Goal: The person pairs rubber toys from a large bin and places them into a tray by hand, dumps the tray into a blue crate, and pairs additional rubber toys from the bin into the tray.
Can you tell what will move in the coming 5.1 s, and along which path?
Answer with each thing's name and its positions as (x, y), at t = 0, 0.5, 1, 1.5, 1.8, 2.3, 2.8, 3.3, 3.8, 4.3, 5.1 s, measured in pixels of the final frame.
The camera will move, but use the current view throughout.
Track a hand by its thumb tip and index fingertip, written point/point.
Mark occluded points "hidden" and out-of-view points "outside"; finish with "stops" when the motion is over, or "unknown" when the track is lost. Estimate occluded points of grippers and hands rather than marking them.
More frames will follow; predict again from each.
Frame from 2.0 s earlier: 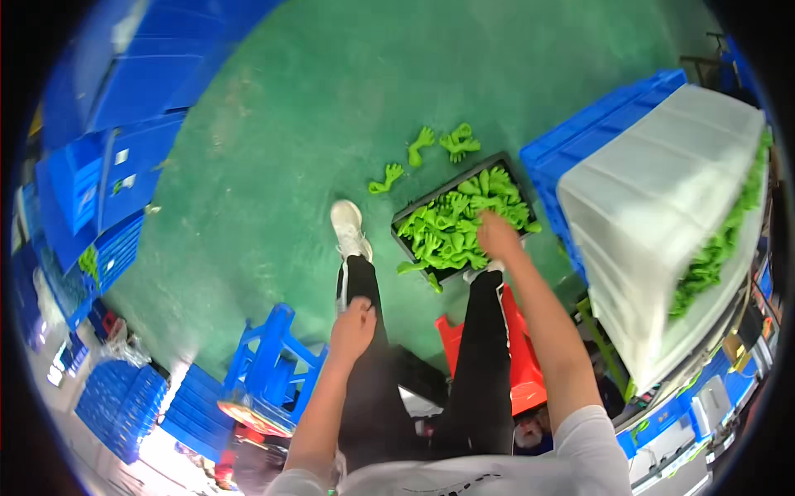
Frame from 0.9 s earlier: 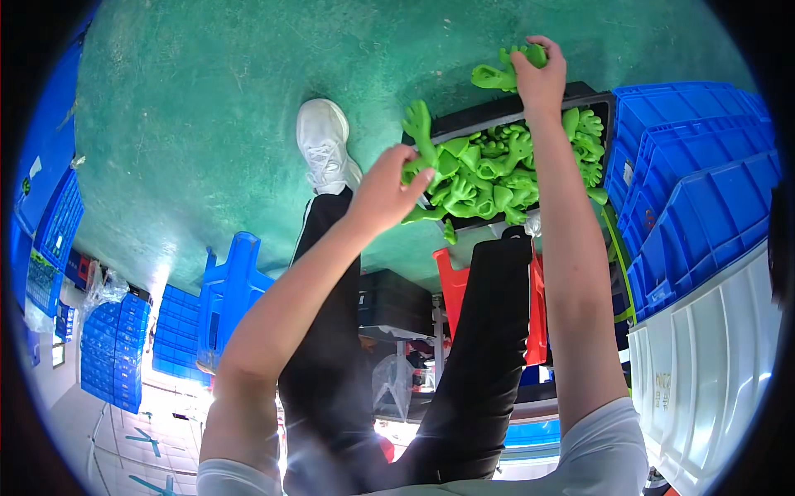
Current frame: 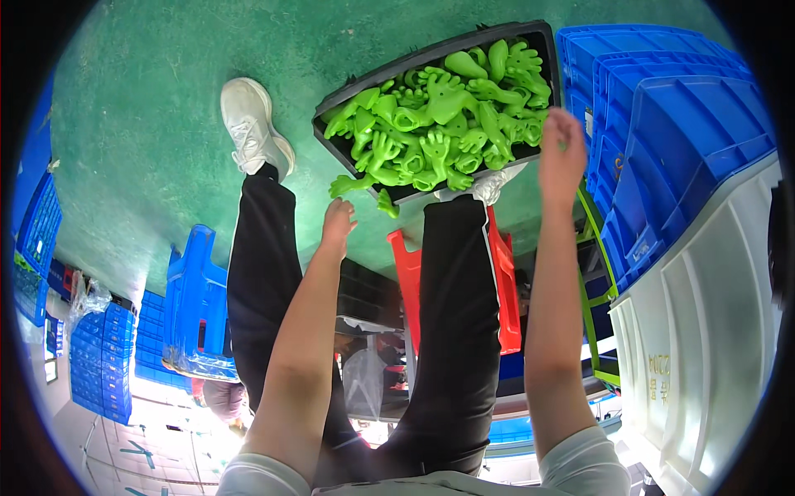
black plastic tray: (437, 118) (439, 113) (438, 118) (452, 127) (434, 167) (697, 83) hidden hidden hidden hidden hidden
left hand: (352, 203)/(348, 199) (368, 184)/(366, 177) (358, 197)/(357, 190) (357, 206)/(352, 195) (270, 303)/(259, 280) (131, 479)/(101, 421) unknown
right hand: (546, 123)/(552, 111) (558, 78)/(550, 81) (564, 93)/(560, 93) (565, 119)/(563, 109) (642, 188)/(637, 160) unknown

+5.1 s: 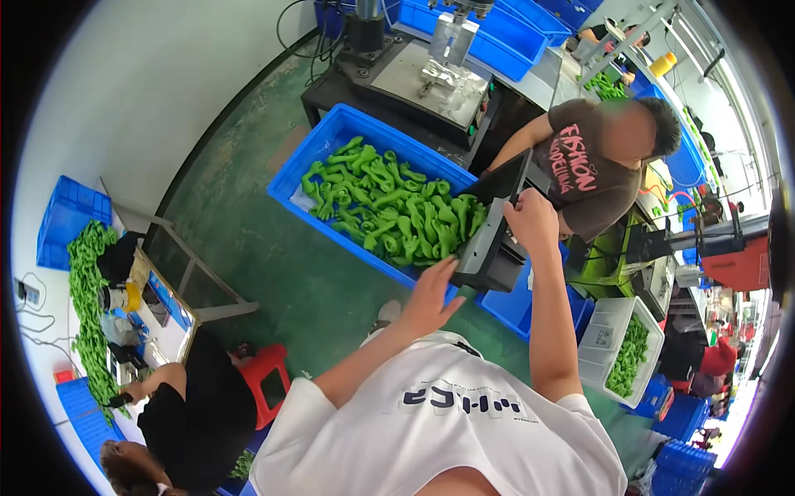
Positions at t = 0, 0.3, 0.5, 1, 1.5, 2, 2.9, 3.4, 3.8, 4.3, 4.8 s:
black plastic tray: (494, 229) (502, 214) (501, 196) (520, 188) (548, 218) (562, 262) (514, 387) (499, 412) (487, 429) (504, 425) (544, 425)
left hand: (455, 291)/(454, 270) (457, 292)/(459, 278) (473, 297)/(480, 283) (492, 322)/(507, 305) (487, 331)/(503, 317) (472, 280)/(488, 263) (460, 270)/(465, 245) (459, 264)/(461, 256) (467, 296)/(470, 295) (470, 302)/(472, 302) (488, 360)/(487, 352)
right hand: (509, 205)/(521, 203) (489, 208)/(505, 207) (487, 212)/(503, 209) (518, 260)/(529, 254) (582, 305)/(587, 307) (590, 355)/(593, 356) (519, 435)/(512, 439) (457, 451)/(463, 454) (466, 449)/(473, 451) (488, 453)/(481, 453) (521, 435)/(517, 441)

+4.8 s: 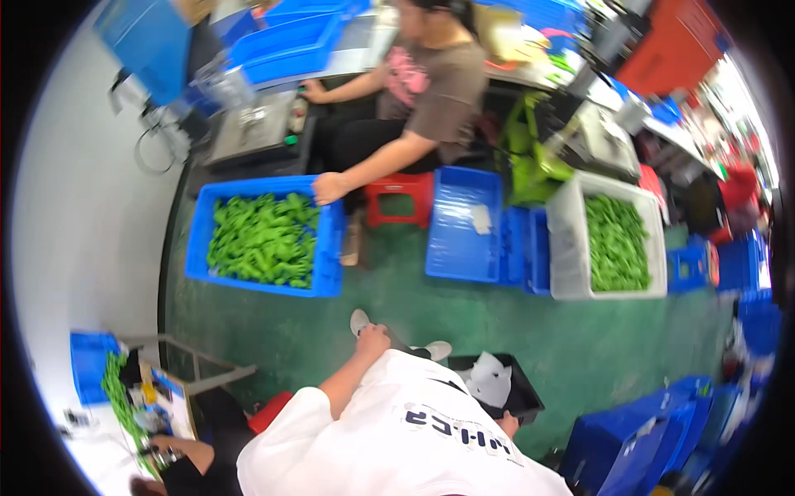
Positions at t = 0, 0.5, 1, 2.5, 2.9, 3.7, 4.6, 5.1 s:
black plastic tray: (497, 387) (503, 421) (543, 455) (671, 266) (647, 268) (635, 261) stops
left hand: (386, 336)/(386, 328) (527, 333)/(524, 323) (614, 322)/(606, 315) (698, 302)/(695, 305) (701, 333)/(697, 338) (700, 314)/(695, 318) (691, 265)/(689, 269) (708, 243)/(704, 242)
right hand: (500, 401)/(498, 409) (510, 436)/(506, 441) (579, 427)/(572, 430) (689, 269)/(691, 271) (667, 263)/(666, 265) (706, 287)/(706, 289) (696, 206)/(694, 207) (682, 176)/(679, 176)

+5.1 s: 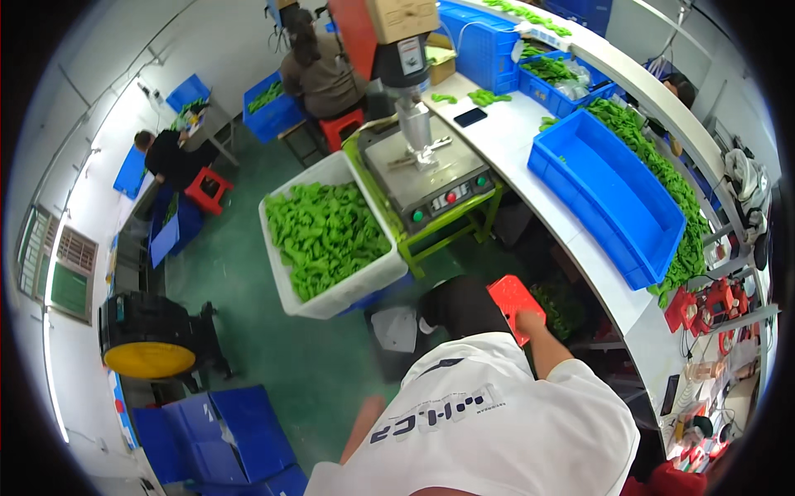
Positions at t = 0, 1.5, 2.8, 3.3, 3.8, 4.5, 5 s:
green rubber toy arm: hidden hidden hidden hidden hidden (244, 359) (265, 410)
left hand: (386, 396)/(385, 385) (455, 253)/(448, 244) (326, 458)/(333, 456) (326, 435)/(329, 435) (238, 396)/(243, 391) (238, 363)/(236, 349) (233, 367)/(228, 349)
right hand: (520, 324)/(519, 320) (559, 231)/(566, 228) (517, 490)/outside (504, 477)/(508, 477) (381, 495)/(384, 495) (313, 456)/(311, 451) (269, 399)/(272, 382)

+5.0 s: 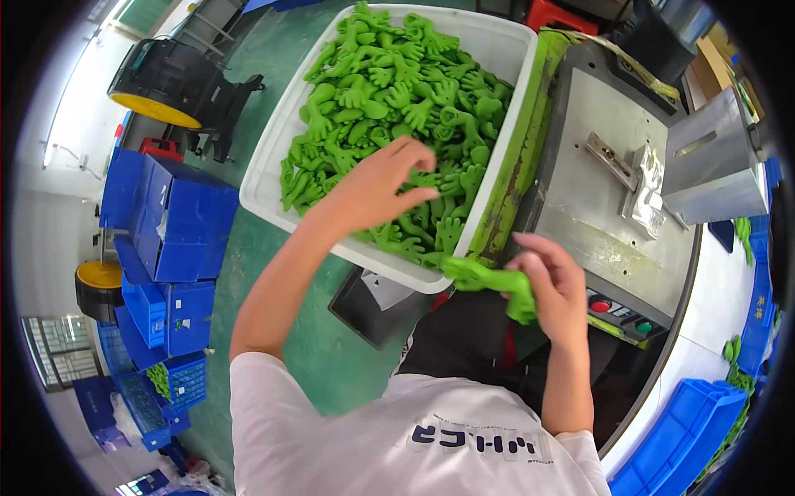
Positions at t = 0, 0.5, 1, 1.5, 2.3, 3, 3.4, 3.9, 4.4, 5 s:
green rubber toy arm: (494, 281) (500, 356) (522, 358) (468, 350) hidden hidden hidden hidden hidden hidden
pair of green rubber toy arms: hidden hidden (415, 220) (373, 228) (363, 319) hidden hidden hidden hidden hidden
left hand: (428, 211)/(426, 183) (378, 238)/(385, 223) (402, 241)/(399, 222) (374, 271)/(363, 244) (364, 334)/(357, 329) outside/(530, 492) outside/(589, 485) outside/(587, 492) outside outside
right hand: (523, 262)/(519, 239) (514, 360)/(512, 330) (531, 362)/(532, 341) (476, 356)/(466, 339) (400, 349)/(396, 335) (523, 334)/(516, 327) (519, 331)/(515, 325) (516, 331)/(513, 324) stops

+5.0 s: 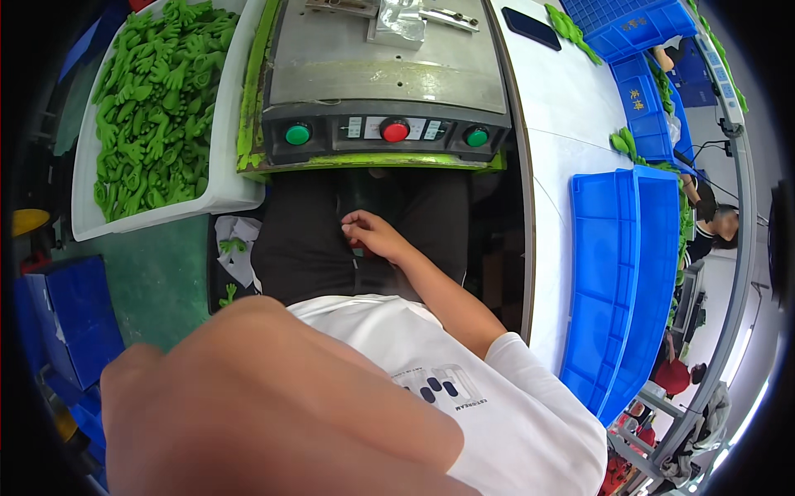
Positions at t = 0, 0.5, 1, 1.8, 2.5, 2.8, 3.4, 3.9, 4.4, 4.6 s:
green rubber toy arm: hidden hidden hidden hidden (135, 152) (110, 183) (114, 177) (114, 180) (112, 181) (110, 188)
left hand: (373, 441)/(413, 404) (327, 439)/(359, 414) (222, 425)/(237, 411) (164, 174)/(160, 173) (136, 157)/(141, 155) (117, 187)/(115, 196) (121, 182)/(115, 196) (119, 180)/(110, 196) (118, 185)/(112, 200) (115, 189)/(112, 204)
right hand: (345, 229)/(344, 224) (344, 228)/(343, 224) (346, 229)/(344, 226) (348, 228)/(346, 228) (262, 238)/(256, 220) (154, 174)/(149, 160) (120, 46)/(126, 36) (112, 62)/(120, 47) (122, 90)/(135, 77) (125, 106)/(137, 91)

